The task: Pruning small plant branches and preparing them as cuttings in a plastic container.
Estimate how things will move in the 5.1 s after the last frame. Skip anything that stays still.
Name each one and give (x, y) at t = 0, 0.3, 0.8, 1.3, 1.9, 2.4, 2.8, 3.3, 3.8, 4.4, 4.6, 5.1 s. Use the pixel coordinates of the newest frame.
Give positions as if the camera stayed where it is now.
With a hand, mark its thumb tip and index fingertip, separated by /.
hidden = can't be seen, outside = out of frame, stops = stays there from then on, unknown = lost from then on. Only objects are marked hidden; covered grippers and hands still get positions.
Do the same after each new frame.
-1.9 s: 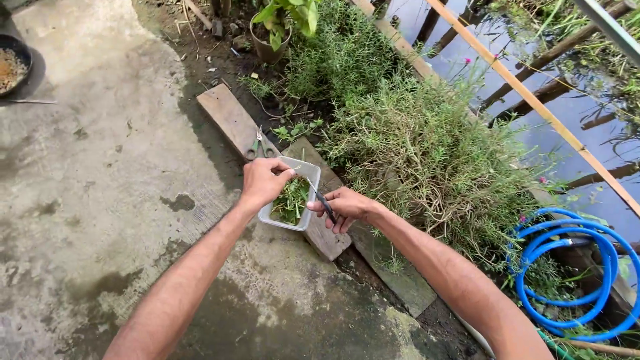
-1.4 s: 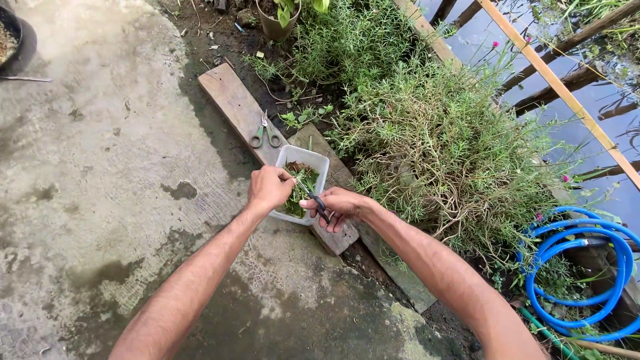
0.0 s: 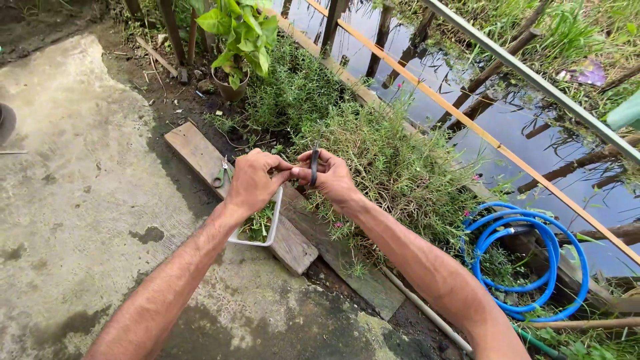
black scissors with pink-lined handles: (314, 160) (332, 153) (330, 160) (333, 152) (321, 142) (312, 145) (311, 156) (307, 150) (315, 142) (316, 145) (313, 150) (301, 164)
short green plant stem: (293, 170) (307, 172) (308, 179) (304, 173) (288, 158) (284, 153) (289, 166) (287, 164) (288, 163) (288, 160) (288, 161) (282, 183)
left hand: (292, 172)/(289, 167) (304, 179)/(298, 173) (305, 187)/(300, 181) (294, 182)/(290, 177) (283, 148)/(285, 143) (280, 155)/(278, 148) (283, 166)/(278, 160) (283, 164)/(283, 161) (286, 168)/(282, 162) (282, 165)/(281, 159) (282, 167)/(284, 159) (278, 187)/(281, 183)
right hand: (296, 170)/(300, 158) (311, 172)/(314, 158) (310, 182)/(312, 167) (312, 174)/(316, 160) (294, 159)/(303, 149) (289, 160)/(298, 146) (292, 172)/(299, 157) (291, 164)/(299, 151) (295, 156)/(306, 145) (296, 158)/(307, 148) (295, 161)/(305, 153) (286, 180)/(294, 170)

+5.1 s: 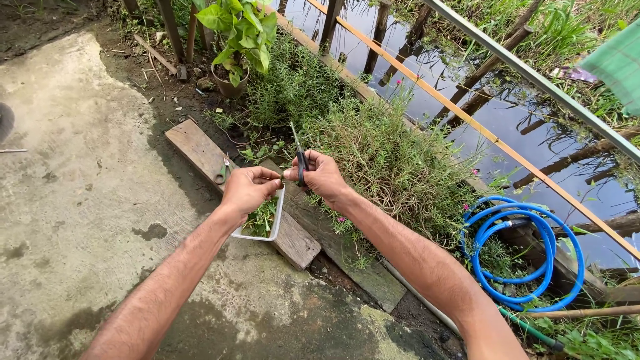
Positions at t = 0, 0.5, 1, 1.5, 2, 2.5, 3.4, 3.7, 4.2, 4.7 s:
black scissors with pink-lined handles: (300, 158) (287, 207) (276, 212) (285, 216) (296, 211) (313, 191) (346, 123) (317, 101) (340, 123) (326, 113)
short green plant stem: (282, 177) (253, 184) (265, 207) hidden hidden hidden hidden hidden hidden hidden
left hand: (278, 181)/(280, 178) (250, 187)/(250, 188) (259, 207)/(257, 206) (255, 202)/(255, 202) (254, 198)/(255, 192) (309, 172)/(311, 170) (351, 134)/(346, 136) (316, 105)/(311, 109) (323, 130)/(318, 123) (321, 119)/(319, 120)
right hand: (286, 174)/(294, 164) (276, 214)/(281, 220) (263, 215)/(271, 231) (275, 222)/(285, 235) (284, 217)/(290, 231) (302, 211)/(301, 213) (343, 148)/(349, 112) (350, 138)/(360, 101) (368, 132)/(361, 129) (346, 132)/(340, 130)

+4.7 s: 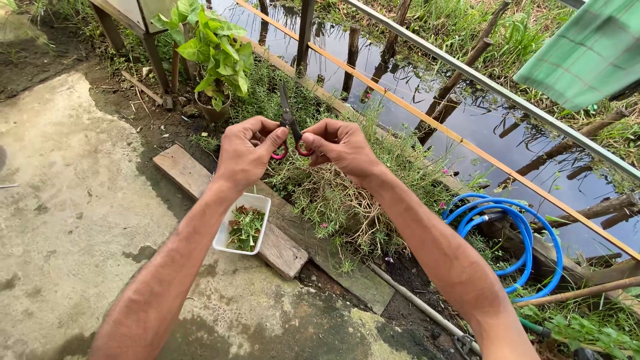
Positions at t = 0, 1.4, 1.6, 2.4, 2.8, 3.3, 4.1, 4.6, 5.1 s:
black scissors with pink-lined handles: (288, 123) (374, 142) (409, 136) (523, 103) (501, 113) (504, 147) (512, 148) (507, 156) (505, 154)
left hand: (283, 129)/(283, 130) (367, 140)/(372, 130) (387, 141)/(379, 132) (429, 114)/(421, 110) (414, 126)/(408, 124) (408, 136)/(405, 132) (445, 123)/(442, 117) (464, 136)/(461, 129) (468, 147)/(473, 142)
right hand: (308, 138)/(303, 137) (375, 159)/(357, 133) (409, 153)/(394, 126) (528, 119)/(500, 104) (495, 129)/(485, 119) (496, 162)/(495, 153) (503, 156)/(503, 152) (499, 164)/(502, 159) (497, 164)/(500, 158)

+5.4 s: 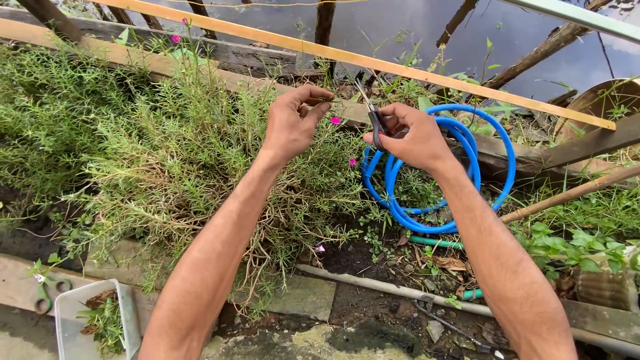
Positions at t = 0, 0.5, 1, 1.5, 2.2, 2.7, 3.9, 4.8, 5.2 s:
black scissors with pink-lined handles: (372, 113) (365, 127) (342, 145) (352, 128) (319, 158) (313, 159) (248, 161) (109, 194) (124, 200)
long thin leafy plant stem: (335, 103) (316, 107) (286, 127) (269, 131) (268, 133) (266, 131) (204, 171) (82, 234) (68, 237)
left hand: (329, 107)/(331, 96) (312, 112)/(313, 103) (282, 133)/(284, 121) (265, 141)/(263, 128) (261, 138)/(261, 127) (260, 132)/(260, 122) (184, 150)/(188, 135) (3, 258)/(5, 228) (82, 276)/(30, 253)
right hand: (367, 139)/(376, 121) (357, 160)/(369, 129) (340, 181)/(351, 136) (348, 169)/(362, 123) (327, 187)/(324, 146) (321, 179)/(319, 148) (234, 203)/(235, 156) (79, 235)/(101, 196) (83, 207)/(99, 205)

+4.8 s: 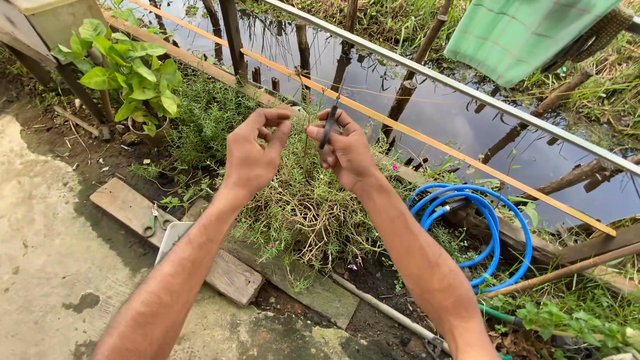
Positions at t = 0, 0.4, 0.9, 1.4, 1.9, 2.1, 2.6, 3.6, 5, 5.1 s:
black scissors with pink-lined handles: (331, 117) (333, 123) (318, 122) (248, 200) (232, 199) (211, 210) (208, 227) (188, 256) (239, 176) (248, 165)
long thin leafy plant stem: (307, 133) (307, 129) (288, 127) (185, 134) (162, 185) (154, 195) (189, 203) (181, 244) (225, 184) (231, 178)
left hand: (287, 125)/(287, 116) (308, 147)/(302, 125) (286, 143)/(287, 130) (188, 137)/(183, 124) (147, 196)/(153, 184) (134, 205)/(143, 194) (171, 223)/(181, 203) (174, 247)/(173, 246) (223, 189)/(221, 183) (227, 186)/(227, 179)
right hand: (312, 130)/(321, 119) (316, 120)/(318, 124) (299, 122)/(300, 120) (246, 222)/(253, 208) (218, 215)/(232, 208) (207, 230)/(213, 206) (200, 247)/(212, 218) (174, 265)/(190, 267) (219, 191)/(233, 170) (228, 185)/(242, 162)

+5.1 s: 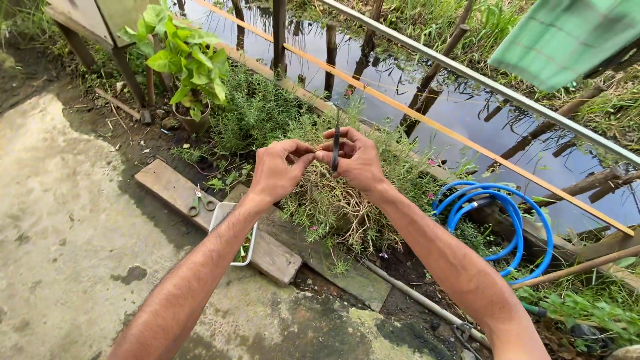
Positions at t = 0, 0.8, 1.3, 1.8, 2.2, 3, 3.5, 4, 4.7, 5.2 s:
black scissors with pink-lined handles: (336, 138) (358, 125) (361, 110) (356, 109) (325, 120) (260, 210) (245, 226) (253, 226) (265, 227) (285, 182)
long thin leafy plant stem: (317, 149) (332, 142) (319, 134) (311, 136) (291, 144) (233, 196) (235, 223) hidden hidden hidden
left hand: (312, 156)/(310, 151) (325, 150)/(324, 143) (306, 144)/(305, 138) (295, 150)/(293, 146) (279, 154)/(278, 150) (222, 202)/(219, 200) (223, 224)/(221, 222) (229, 224)/(220, 221) (237, 228)/(232, 223) (252, 178)/(248, 176)
right hand: (319, 154)/(327, 135) (334, 146)/(340, 128) (336, 129)/(343, 111) (332, 128)/(338, 110) (303, 139)/(308, 124) (250, 219)/(262, 218) (236, 234)/(246, 238) (247, 231)/(256, 239) (259, 235)/(269, 236) (275, 192)/(280, 191)

